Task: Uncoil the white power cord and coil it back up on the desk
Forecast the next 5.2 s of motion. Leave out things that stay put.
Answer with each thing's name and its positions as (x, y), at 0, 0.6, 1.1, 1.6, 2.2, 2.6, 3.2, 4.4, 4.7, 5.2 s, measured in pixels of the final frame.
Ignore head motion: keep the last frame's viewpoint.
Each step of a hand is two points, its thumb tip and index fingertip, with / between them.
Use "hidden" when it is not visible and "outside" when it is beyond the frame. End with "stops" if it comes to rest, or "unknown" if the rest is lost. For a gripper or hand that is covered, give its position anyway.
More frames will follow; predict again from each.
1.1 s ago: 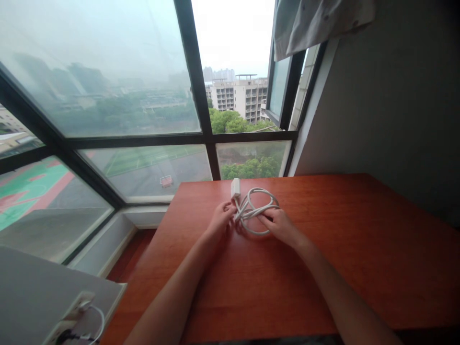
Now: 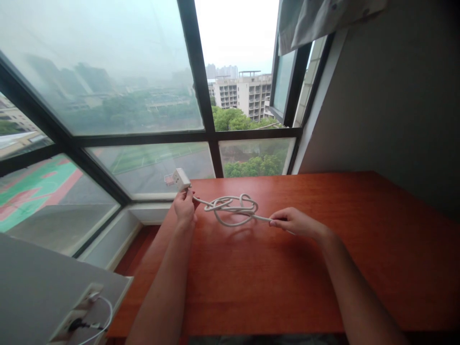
white power strip with cord: (229, 208) (234, 208) (232, 213) (230, 214) (232, 215) (233, 214) (232, 219) (234, 223) (235, 224) (239, 222)
left hand: (194, 189)/(193, 193) (216, 201)/(216, 207) (217, 208)/(216, 213) (216, 210)/(219, 209) (219, 209)/(221, 212) (220, 211)/(224, 208) (216, 220)/(222, 220) (220, 224)/(229, 225) (224, 220)/(229, 217) (218, 204)/(221, 202)
right hand: (269, 223)/(271, 229) (262, 210)/(259, 209) (261, 218)/(256, 206) (266, 211)/(262, 207) (261, 217)/(258, 203) (257, 215)/(257, 202) (253, 217)/(256, 203) (254, 211)/(256, 200) (256, 215)/(254, 207) (266, 213)/(262, 202)

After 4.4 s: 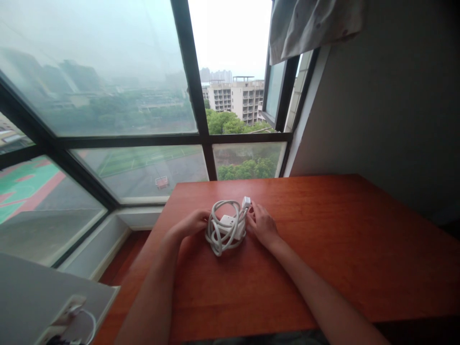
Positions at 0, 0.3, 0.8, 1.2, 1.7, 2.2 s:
white power strip with cord: (226, 225) (227, 226) (231, 224) (231, 224) (224, 221) (208, 197)
left hand: (213, 227)/(222, 228) (217, 223)/(223, 220) (212, 207)/(214, 205) (242, 228)/(239, 207) (244, 226)/(252, 211) (223, 203)/(228, 195)
right hand: (247, 214)/(249, 203) (249, 218)/(247, 210) (259, 216)/(256, 204) stops

